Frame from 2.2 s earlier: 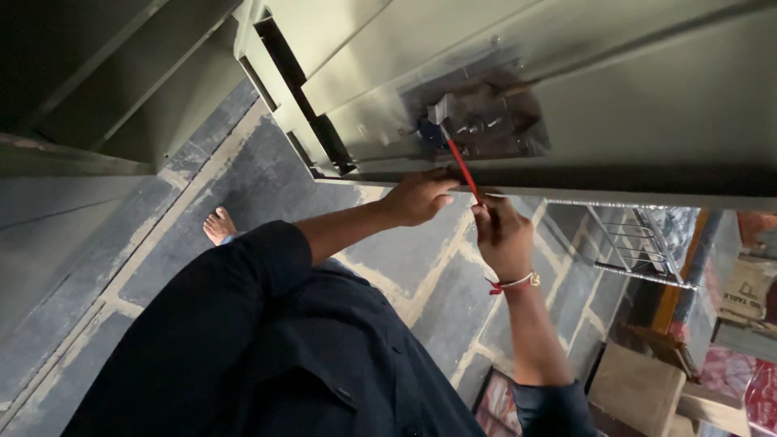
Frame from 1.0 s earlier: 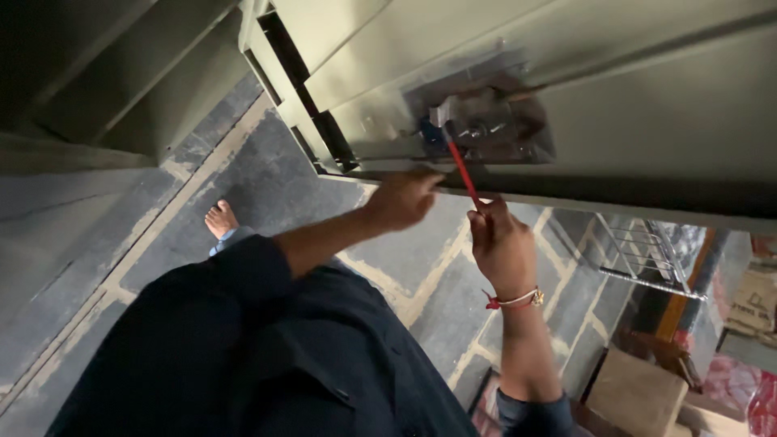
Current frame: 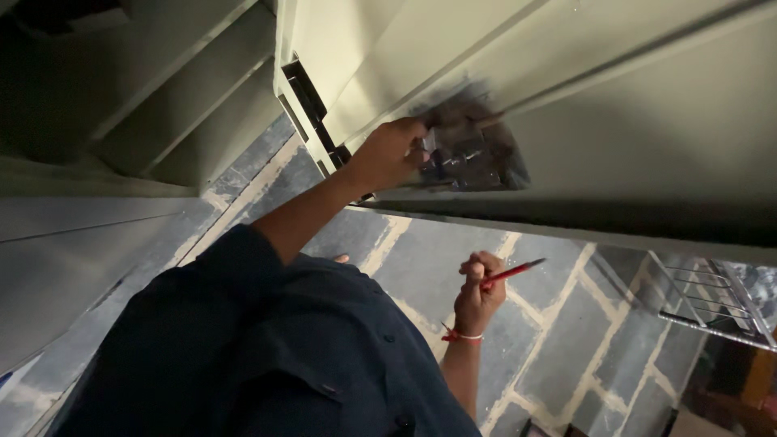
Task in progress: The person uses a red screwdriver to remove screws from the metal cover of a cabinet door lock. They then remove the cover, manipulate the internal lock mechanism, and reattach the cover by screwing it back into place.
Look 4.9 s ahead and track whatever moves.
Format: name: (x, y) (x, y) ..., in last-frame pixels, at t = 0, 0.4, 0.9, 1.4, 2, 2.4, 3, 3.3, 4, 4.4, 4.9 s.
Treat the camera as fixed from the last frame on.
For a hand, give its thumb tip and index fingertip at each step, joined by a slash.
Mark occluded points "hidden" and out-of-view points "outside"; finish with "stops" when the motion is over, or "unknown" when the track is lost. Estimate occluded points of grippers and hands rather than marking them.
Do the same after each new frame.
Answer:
red screwdriver: (510, 272) (578, 255) (566, 240) (555, 215) (492, 256) (469, 217) (465, 201) (471, 198) (464, 202) stops
steel cabinet door: (498, 109) (500, 109) (475, 106) (457, 107) (488, 112) (488, 104) (489, 102) (494, 106) stops
left hand: (425, 159)/(417, 143) (426, 159)/(421, 140) (410, 162)/(413, 129) (356, 206)/(358, 194) (415, 174)/(407, 154) (448, 245)/(450, 207) (447, 240)/(454, 206) (446, 243)/(454, 207) (443, 249)/(457, 211) stops
right hand: (481, 263)/(476, 259) (530, 235)/(515, 232) (522, 225)/(507, 227) (519, 201)/(510, 213) (496, 280)/(505, 267) (487, 251)/(486, 236) (485, 238)/(483, 224) (492, 230)/(488, 217) (478, 235)/(477, 225) (475, 235)/(473, 223) (475, 234)/(472, 220)

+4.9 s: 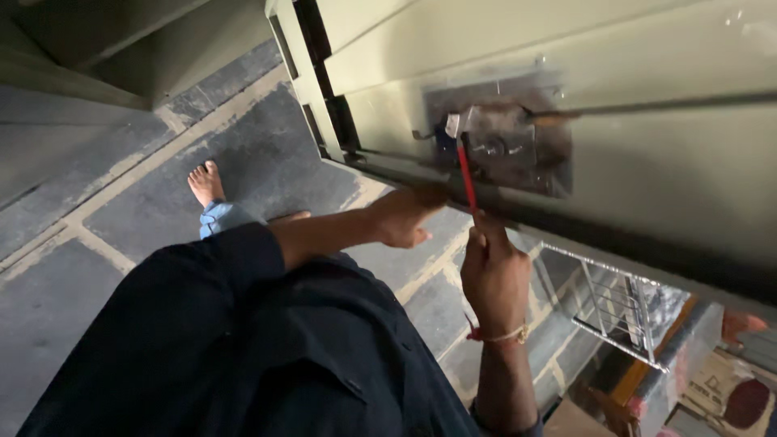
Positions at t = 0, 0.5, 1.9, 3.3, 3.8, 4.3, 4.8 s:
red screwdriver: (470, 192) (497, 291) hidden hidden hidden hidden (511, 252)
steel cabinet door: (522, 97) (527, 93) (533, 65) (531, 66) (530, 67) (528, 70) (535, 76)
left hand: (429, 237)/(450, 202) (419, 164)/(420, 157) (370, 214)/(364, 205) (367, 204)/(361, 198) (366, 203)/(360, 199) (365, 211)/(360, 204) (431, 275)/(445, 233)
right hand: (478, 232)/(477, 216) (486, 277)/(482, 282) (483, 114)/(480, 123) (501, 120)/(498, 121) (499, 119)/(496, 117) (488, 117)/(487, 112) (484, 247)/(474, 237)

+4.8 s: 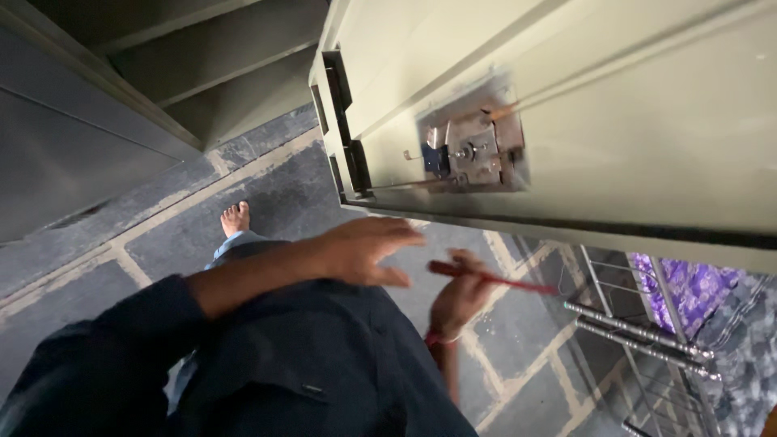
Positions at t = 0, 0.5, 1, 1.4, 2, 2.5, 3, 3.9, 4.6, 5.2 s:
red screwdriver: (498, 279) (366, 269) (358, 243) (340, 224) (333, 222) (333, 220) (335, 221) (333, 216) stops
steel cabinet door: (510, 103) (510, 103) (484, 92) (461, 56) (471, 50) (439, 51) (439, 48) (435, 46) (435, 48) (433, 40)
left hand: (405, 284)/(423, 244) (379, 284)/(379, 277) (373, 248)/(373, 211) (354, 219)/(357, 204) (337, 216)/(341, 198) stops
right hand: (470, 271)/(461, 263) (531, 189)/(528, 175) (500, 159)/(496, 149) (496, 118)/(495, 109) (496, 103)/(498, 96) (385, 162)/(390, 148) (402, 158)/(406, 136) (394, 164)/(401, 132) (429, 180)/(434, 152) (414, 120)/(415, 90)

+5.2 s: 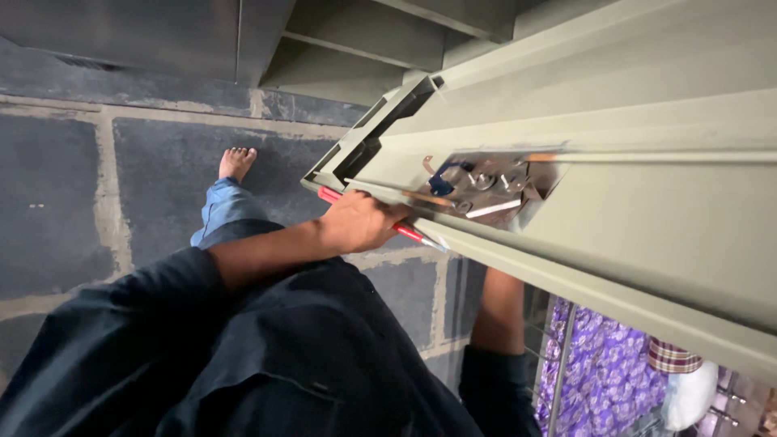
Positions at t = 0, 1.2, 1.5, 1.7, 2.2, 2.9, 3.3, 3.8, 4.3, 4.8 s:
red screwdriver: (388, 223) (331, 31) (334, 5) (332, 4) (335, 8) (337, 21) (334, 37) (347, 62) (363, 157) (399, 155)
steel cabinet door: (546, 146) outside outside outside outside outside outside outside (642, 92) (608, 155)
bunch of keys: hidden (393, 66) (408, 48) (407, 52) (417, 32) (422, 47) (415, 61) (470, 68) hidden hidden
left hand: (401, 224)/(411, 209) (347, 44)/outside (351, 15)/outside (350, 20)/outside (347, 23)/outside (351, 34)/outside (348, 49)/outside (361, 75)/(345, 4) (373, 165)/(374, 144) (410, 168)/(385, 168)
right hand: (490, 188)/(496, 165) (417, 39)/(391, 30) (441, 15)/(400, 19) (435, 27)/(392, 19) (397, 29)/(411, 40) (418, 21)/(407, 46) (423, 31)/(419, 50) (471, 52)/(540, 32) (550, 160)/(543, 160) (567, 275)/(543, 279)

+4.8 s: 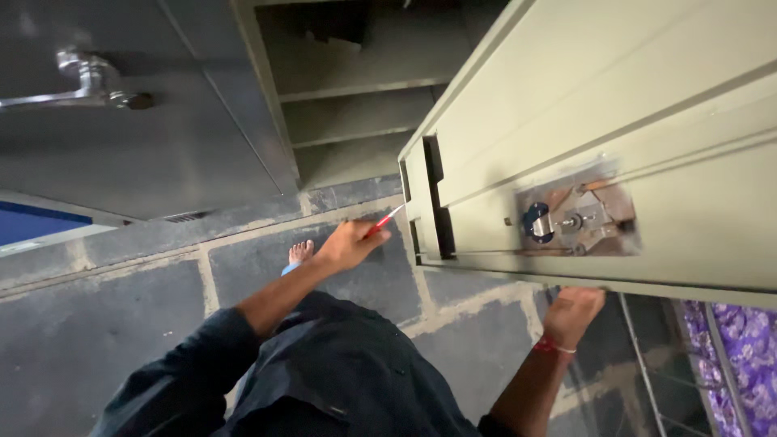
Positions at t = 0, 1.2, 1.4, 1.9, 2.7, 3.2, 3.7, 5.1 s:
red screwdriver: (376, 227) (408, 354) (420, 356) (436, 283) (364, 232) (353, 235) (410, 233) (620, 348)
steel cabinet door: (583, 158) (555, 195) stops
metal lock cover: (336, 24) hidden hidden (389, 115) (431, 171) (421, 180) (415, 199) (549, 233)
left hand: (387, 234)/(371, 240) (340, 46)/(332, 28) (331, 49)/(325, 29) (339, 128)/(333, 118) (375, 203)/(375, 187) (375, 210)/(371, 193) (371, 214)/(366, 201) (526, 217)/(506, 212)
right hand: (582, 287)/(565, 298) (390, 319)/(390, 321) (395, 328)/(396, 323) (434, 274)/(431, 268) (399, 236)/(396, 226) (379, 242)/(382, 240) (415, 240)/(421, 233) (542, 294)/(565, 300)

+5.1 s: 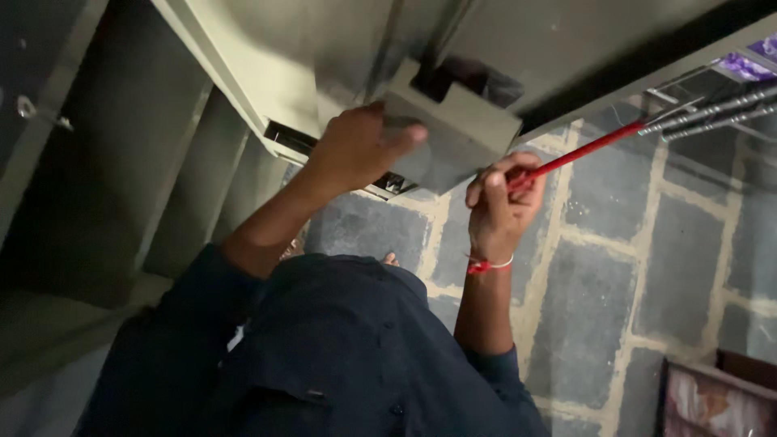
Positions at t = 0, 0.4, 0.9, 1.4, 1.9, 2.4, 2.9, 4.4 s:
red screwdriver: (589, 148) (550, 133) (517, 129) (405, 194) (408, 202) (392, 229) (416, 256) (419, 65)
metal lock cover: (443, 131) (455, 110) (427, 102) (458, 104) stops
left hand: (411, 130)/(393, 133) (432, 113)/(396, 111) (359, 161)/(340, 146) (73, 177)/(26, 195) (97, 159)/(65, 166) (96, 123)/(70, 129) (129, 125)/(115, 126) (447, 93)/(420, 66)
right hand: (492, 173)/(512, 153) (485, 148)/(511, 131) (474, 149)/(483, 137) (389, 191)/(399, 194) (399, 213)/(405, 212) (392, 248)/(393, 241) (389, 252)/(394, 252) (447, 142)/(451, 139)

